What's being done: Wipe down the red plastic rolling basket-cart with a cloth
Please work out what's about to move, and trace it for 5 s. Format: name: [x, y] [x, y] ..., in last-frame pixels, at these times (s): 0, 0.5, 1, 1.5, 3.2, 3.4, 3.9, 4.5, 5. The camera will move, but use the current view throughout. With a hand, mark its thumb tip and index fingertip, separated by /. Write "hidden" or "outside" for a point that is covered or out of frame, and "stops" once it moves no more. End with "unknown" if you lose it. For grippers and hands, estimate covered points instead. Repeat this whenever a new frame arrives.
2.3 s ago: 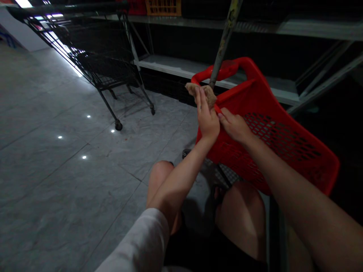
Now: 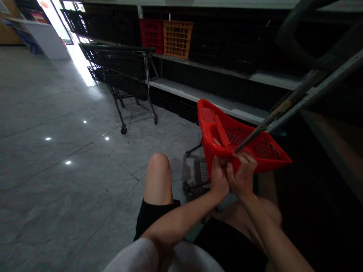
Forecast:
red plastic rolling basket-cart: [235, 142] [236, 143] [237, 144] [238, 146] hidden [239, 144] [239, 145] [242, 145] [243, 149]
beige cloth: [221, 159] [227, 152] [234, 143] [219, 124] [252, 146] [231, 129] [220, 127] [246, 158] [230, 142]
right hand: [230, 162]/[233, 145] [219, 152]/[224, 136] unknown

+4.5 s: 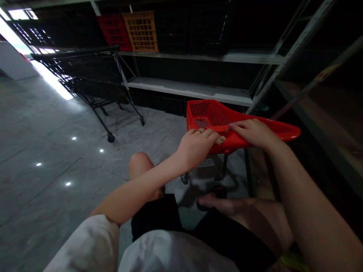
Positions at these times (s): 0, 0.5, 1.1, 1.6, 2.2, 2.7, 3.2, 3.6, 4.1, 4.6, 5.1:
red plastic rolling basket-cart: [218, 127] [220, 130] [212, 123] [202, 121] [205, 133] [203, 130] [205, 131] [209, 128] [212, 126] [221, 123] [228, 128]
beige cloth: [218, 139] [205, 127] [229, 136] [211, 128] [175, 131] [230, 137] [166, 130] [204, 131] [179, 130] [183, 141] [209, 158]
left hand: [214, 140]/[216, 140] [201, 125]/[207, 125] [224, 138]/[230, 137] [209, 130]/[212, 128] [177, 134]/[181, 131] [228, 148]/[238, 139] [167, 133]/[170, 128] [206, 140]/[209, 130] [177, 136]/[182, 129] [183, 145]/[185, 141] [205, 158]/[207, 156]
right hand: [229, 125]/[228, 130] [231, 124]/[229, 130] [257, 118]/[250, 122] [234, 115]/[230, 115] [245, 125]/[243, 128] [237, 134]/[240, 139] [246, 127]/[249, 134] [248, 122]/[248, 126] [252, 121]/[253, 126] [209, 135]/[211, 136] [230, 143]/[231, 149]

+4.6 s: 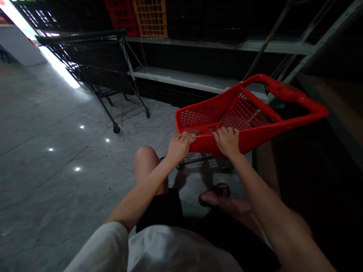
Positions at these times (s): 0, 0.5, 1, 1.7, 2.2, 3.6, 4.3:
red plastic rolling basket-cart: [233, 121] [240, 127] [231, 127] [213, 122] [202, 116] [204, 125] [195, 128]
beige cloth: [191, 138] [217, 157] [197, 147] [220, 155] [200, 144] [216, 133] [197, 138]
left hand: [190, 142]/[192, 138] [213, 157]/[215, 155] [196, 147]/[197, 147] [215, 157]/[214, 156] [199, 146]/[197, 146] [210, 134]/[214, 136] [189, 118]/[188, 124]
right hand: [219, 133]/[220, 135] [240, 143]/[241, 149] [232, 143]/[231, 148] [229, 147]/[227, 150] [216, 139]/[214, 143] [210, 132]/[209, 127] [190, 149]/[190, 141]

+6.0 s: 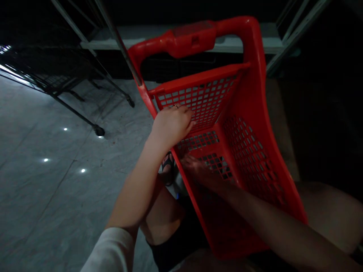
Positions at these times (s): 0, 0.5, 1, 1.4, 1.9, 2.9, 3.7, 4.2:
red plastic rolling basket-cart: [216, 144] [222, 147] [215, 150] [214, 148] [213, 146] [213, 145] [211, 143] [211, 140]
beige cloth: [186, 160] [205, 141] [205, 126] [205, 112] [233, 87] [201, 123] [197, 130] [225, 100]
left hand: [192, 121]/[192, 118] [188, 91]/[194, 72] [180, 92]/[190, 76] [180, 94]/[194, 78] [179, 93]/[195, 76] stops
right hand: [188, 166]/[177, 165] [207, 150]/[194, 144] unknown

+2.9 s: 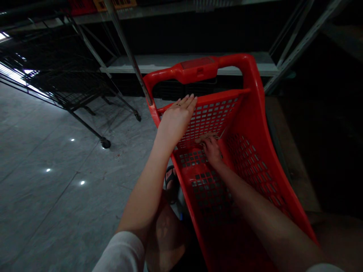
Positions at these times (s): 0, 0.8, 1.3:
beige cloth: [205, 139] [202, 146] [228, 118]
right hand: [203, 144]/[199, 143] [204, 146]/[199, 146] [221, 128]/[218, 121]

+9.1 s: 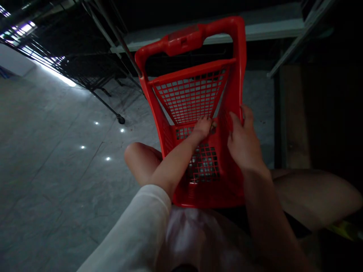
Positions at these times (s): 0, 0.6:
right hand: [230, 131]/[227, 111] [235, 134]/[233, 105]

